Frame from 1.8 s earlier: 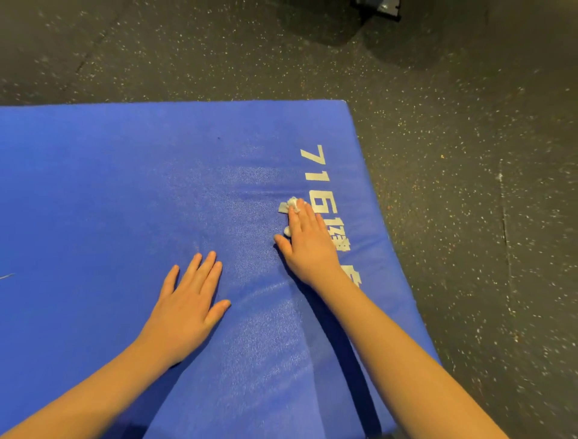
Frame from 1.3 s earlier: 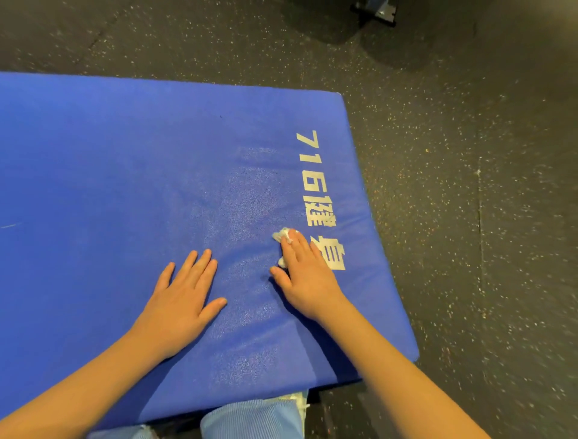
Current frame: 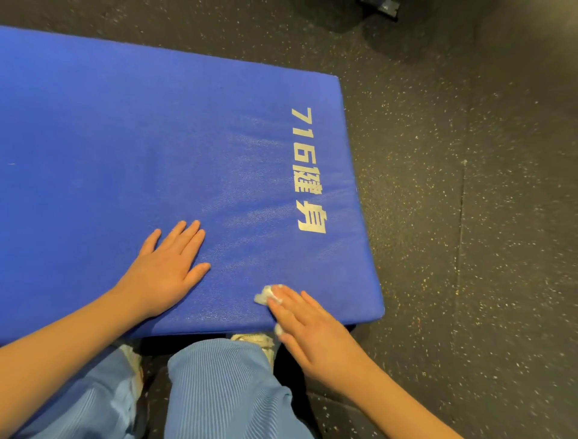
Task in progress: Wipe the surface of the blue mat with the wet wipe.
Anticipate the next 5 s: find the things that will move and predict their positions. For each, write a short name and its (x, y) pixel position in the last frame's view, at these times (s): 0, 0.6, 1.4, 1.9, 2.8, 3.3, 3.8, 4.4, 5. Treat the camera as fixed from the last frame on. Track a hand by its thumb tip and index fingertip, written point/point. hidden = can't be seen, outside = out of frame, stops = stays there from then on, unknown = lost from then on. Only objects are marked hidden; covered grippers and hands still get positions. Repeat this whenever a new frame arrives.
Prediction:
white wet wipe: (267, 297) (320, 249) (346, 282) (340, 266) (320, 195) (324, 203) (326, 209) (338, 176) (281, 173)
left hand: (205, 264)/(200, 225) (204, 265)/(201, 229) (233, 276)/(234, 238) (233, 277)/(233, 237) (235, 271)/(226, 257) (236, 255)/(231, 214) (233, 248)/(221, 236) (236, 248)/(228, 220) (236, 234)/(227, 219)
right hand: (279, 326)/(268, 297) (316, 263)/(321, 241) (342, 303)/(335, 276) (334, 294)/(339, 257) (309, 212)/(322, 195) (309, 224)/(325, 199) (316, 229)/(328, 205) (324, 188)/(343, 173) (272, 199)/(278, 174)

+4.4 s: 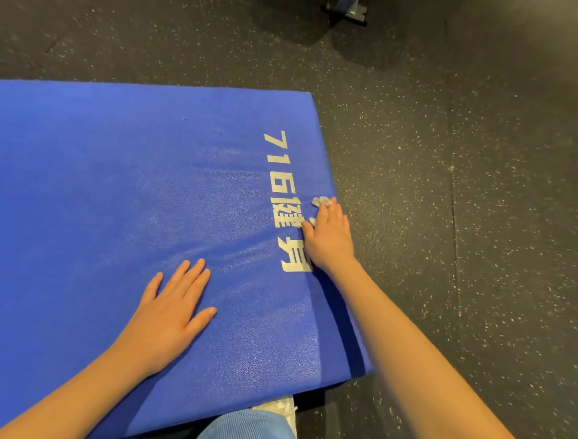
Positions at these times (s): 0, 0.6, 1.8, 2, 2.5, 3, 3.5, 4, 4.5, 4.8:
white wet wipe: (321, 204) (258, 208) (305, 177) (321, 158) (295, 144) (279, 128) (280, 109) (279, 102) (257, 91) (287, 96)
left hand: (213, 308)/(205, 270) (213, 289)/(204, 268) (204, 255)/(194, 238) (201, 254)/(195, 236) (191, 218)/(179, 200) (194, 218)/(177, 197) (188, 233)/(183, 181) (226, 177)/(212, 160) stops
right hand: (307, 219)/(326, 199) (251, 239)/(256, 209) (291, 199)/(304, 174) (305, 171)/(320, 156) (278, 164)/(297, 143) (269, 151)/(278, 128) (268, 126)/(279, 109) (261, 118)/(279, 104) (248, 110)/(259, 90) (273, 112)/(288, 100)

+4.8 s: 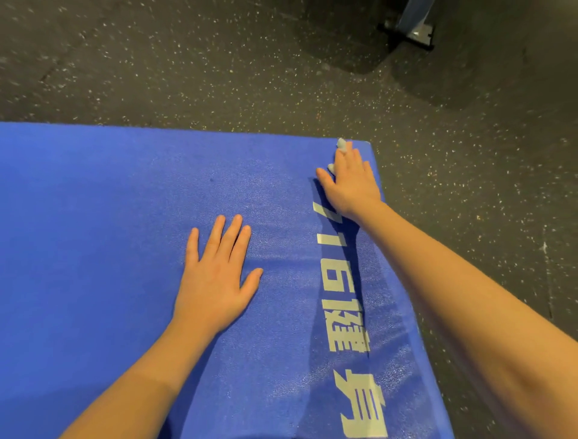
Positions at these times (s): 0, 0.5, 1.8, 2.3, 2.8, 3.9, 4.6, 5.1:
white wet wipe: (340, 147) (348, 167) (322, 227) (297, 266) (330, 272) outside outside outside
left hand: (257, 268)/(242, 233) (258, 267)/(242, 231) (225, 331)/(245, 260) (237, 346)/(235, 260) (214, 362)/(205, 319) outside/(185, 407) outside outside
right hand: (322, 168)/(340, 149) (333, 191)/(343, 166) (303, 266)/(318, 226) (290, 315)/(297, 264) (316, 318)/(324, 270) outside/(340, 409) outside outside

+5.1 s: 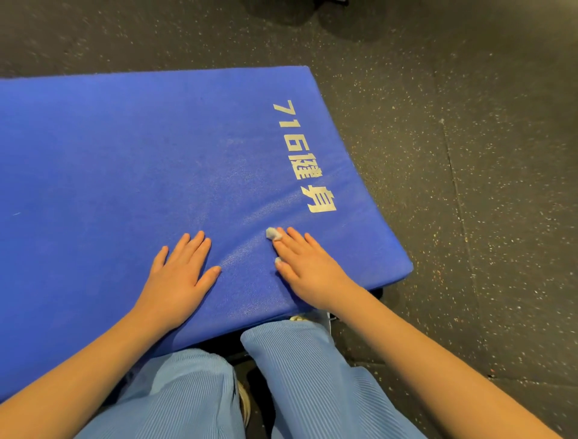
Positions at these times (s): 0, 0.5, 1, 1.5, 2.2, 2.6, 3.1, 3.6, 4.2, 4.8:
white wet wipe: (274, 236) (288, 238) (280, 236) (278, 232) (264, 259) (256, 286) (252, 248) (260, 213) (234, 233) (262, 173)
left hand: (216, 269)/(208, 235) (213, 269)/(205, 236) (210, 271)/(205, 237) (212, 270)/(206, 243) (211, 269)/(206, 241) (211, 270)/(206, 245) (210, 269)/(206, 241) (197, 266)/(199, 237) (204, 261)/(200, 243) (201, 237)/(195, 229)
right hand: (277, 259)/(271, 231) (286, 252)/(280, 228) (282, 253)/(302, 252) (277, 228)/(288, 232) (264, 255)/(278, 260) (254, 284)/(267, 286) (251, 248)/(265, 254) (258, 219)/(267, 227) (239, 238)/(247, 241) (263, 177)/(270, 183)

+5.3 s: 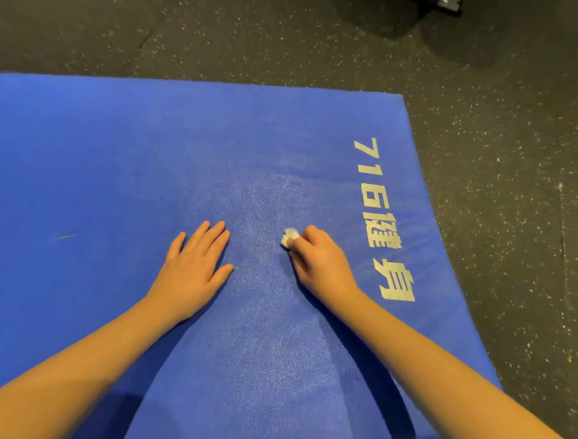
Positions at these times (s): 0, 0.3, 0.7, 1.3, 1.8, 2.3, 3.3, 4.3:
white wet wipe: (290, 238) (315, 195) (315, 174) (272, 178) (294, 124) (297, 91) (235, 138) (252, 177)
left hand: (232, 264)/(225, 231) (231, 248)/(225, 221) (227, 214)/(223, 189) (216, 182)/(207, 165) (204, 172)/(201, 153) (201, 171)/(201, 154) (196, 170)/(199, 155) (200, 182)/(195, 170)
right hand: (292, 249)/(295, 247) (315, 201)/(319, 208) (317, 176)/(326, 188) (282, 190)/(280, 184) (297, 128)/(305, 136) (310, 96)/(305, 103) (237, 143)/(238, 143) (253, 186)/(259, 189)

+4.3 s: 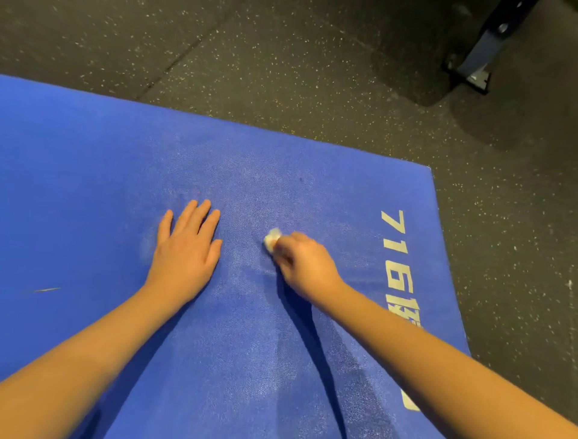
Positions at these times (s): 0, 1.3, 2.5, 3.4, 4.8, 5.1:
white wet wipe: (273, 240) (297, 309) outside outside outside outside
left hand: (215, 240)/(209, 220) (189, 358)/(178, 327) outside/(141, 425) outside outside outside
right hand: (273, 252)/(278, 254) (307, 326)/(300, 315) outside outside outside outside

